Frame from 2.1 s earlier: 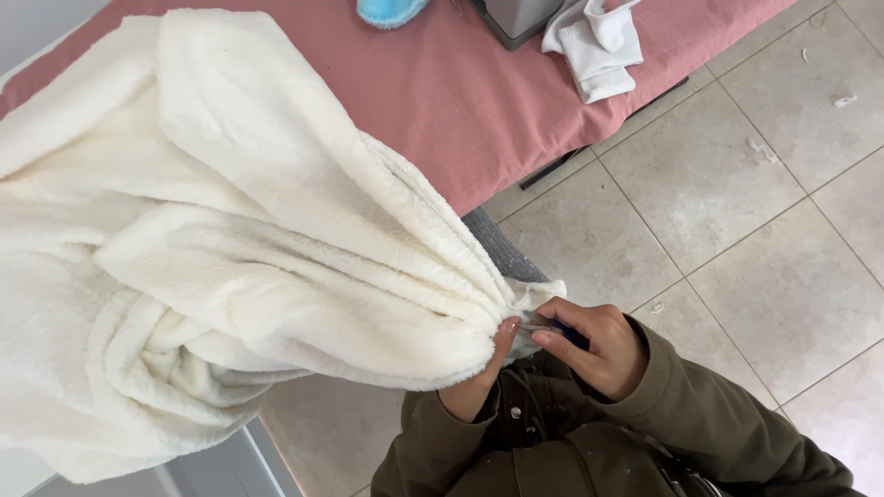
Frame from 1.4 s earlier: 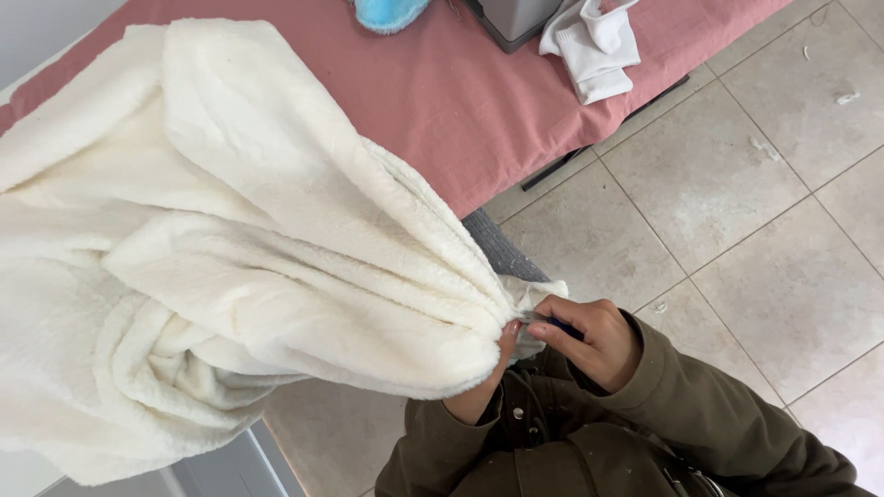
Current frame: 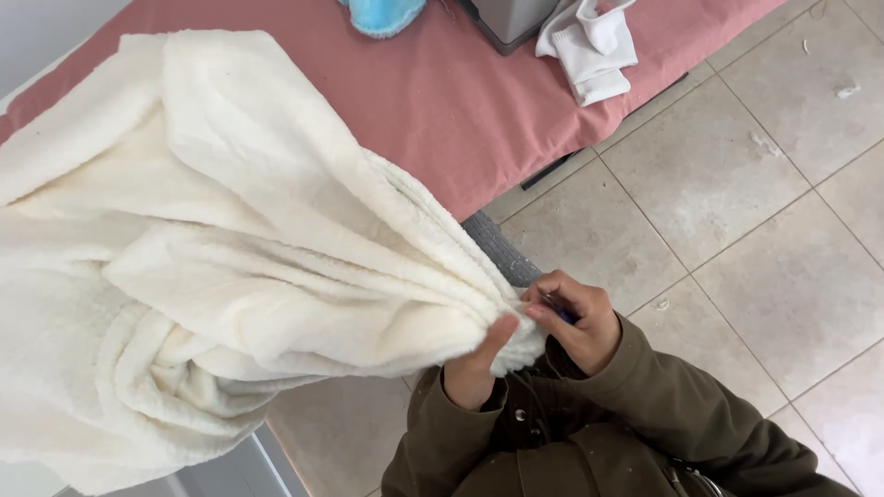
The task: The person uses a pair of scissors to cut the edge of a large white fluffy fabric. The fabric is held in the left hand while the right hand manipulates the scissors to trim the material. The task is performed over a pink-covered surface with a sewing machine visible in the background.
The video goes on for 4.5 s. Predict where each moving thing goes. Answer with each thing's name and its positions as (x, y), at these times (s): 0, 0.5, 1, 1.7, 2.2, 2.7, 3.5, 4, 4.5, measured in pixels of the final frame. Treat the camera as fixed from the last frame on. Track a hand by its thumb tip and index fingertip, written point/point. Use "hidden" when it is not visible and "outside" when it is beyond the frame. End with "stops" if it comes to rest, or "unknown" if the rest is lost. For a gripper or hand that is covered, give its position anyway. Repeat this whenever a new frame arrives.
small blue-handled scissors: (557, 306) (583, 287) (557, 329) (554, 324) (557, 324) (550, 324) (568, 295) (557, 313) (589, 291)
left hand: (505, 321)/(509, 293) (509, 323)/(508, 301) (512, 326)/(512, 309) (521, 335)/(515, 316) (519, 336)/(518, 320) (521, 334)/(516, 316) (499, 322)/(492, 290) (508, 320)/(511, 294) (511, 325)/(508, 298)
right hand: (533, 309)/(534, 302) (571, 302)/(559, 286) (544, 340)/(541, 330) (545, 325)/(544, 346) (551, 326)/(550, 348) (548, 327)/(547, 348) (546, 294)/(542, 294) (537, 312)/(537, 303) (570, 305)/(566, 287)

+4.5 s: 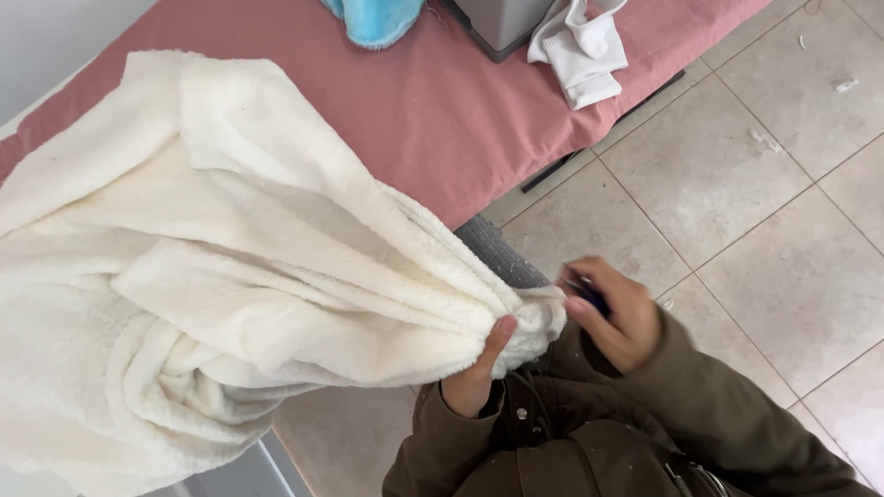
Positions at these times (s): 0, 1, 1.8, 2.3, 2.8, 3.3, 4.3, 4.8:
small blue-handled scissors: (586, 290) (554, 328) (555, 329) (551, 313) (568, 302) (556, 317) (556, 333) (556, 324)
left hand: (509, 326)/(506, 299) (521, 337)/(517, 313) (522, 336)/(514, 310) (516, 330)/(511, 304) (489, 321)/(499, 298) (497, 315)/(505, 295) (505, 319)/(503, 296) (511, 325)/(510, 303)
right hand: (568, 304)/(562, 287) (542, 334)/(547, 348) (541, 333)/(551, 344) (527, 321)/(529, 309) (538, 305)/(542, 297) (536, 322)/(537, 305) (542, 346)/(547, 335) (543, 325)/(543, 335)

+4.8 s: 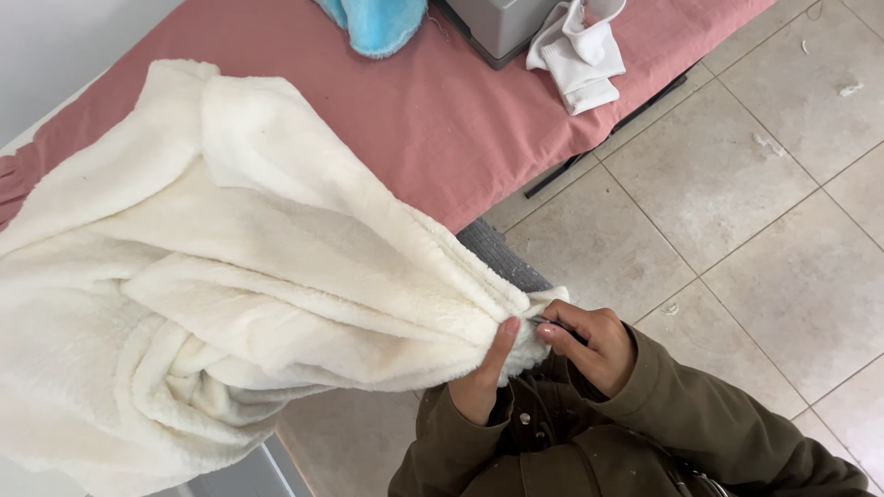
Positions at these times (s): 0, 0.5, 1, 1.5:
small blue-handled scissors: (558, 326) (586, 334) (557, 290) (546, 289)
right hand: (545, 327)/(545, 337) (557, 346)/(558, 335) (532, 307)/(538, 307) (532, 304)/(526, 303)

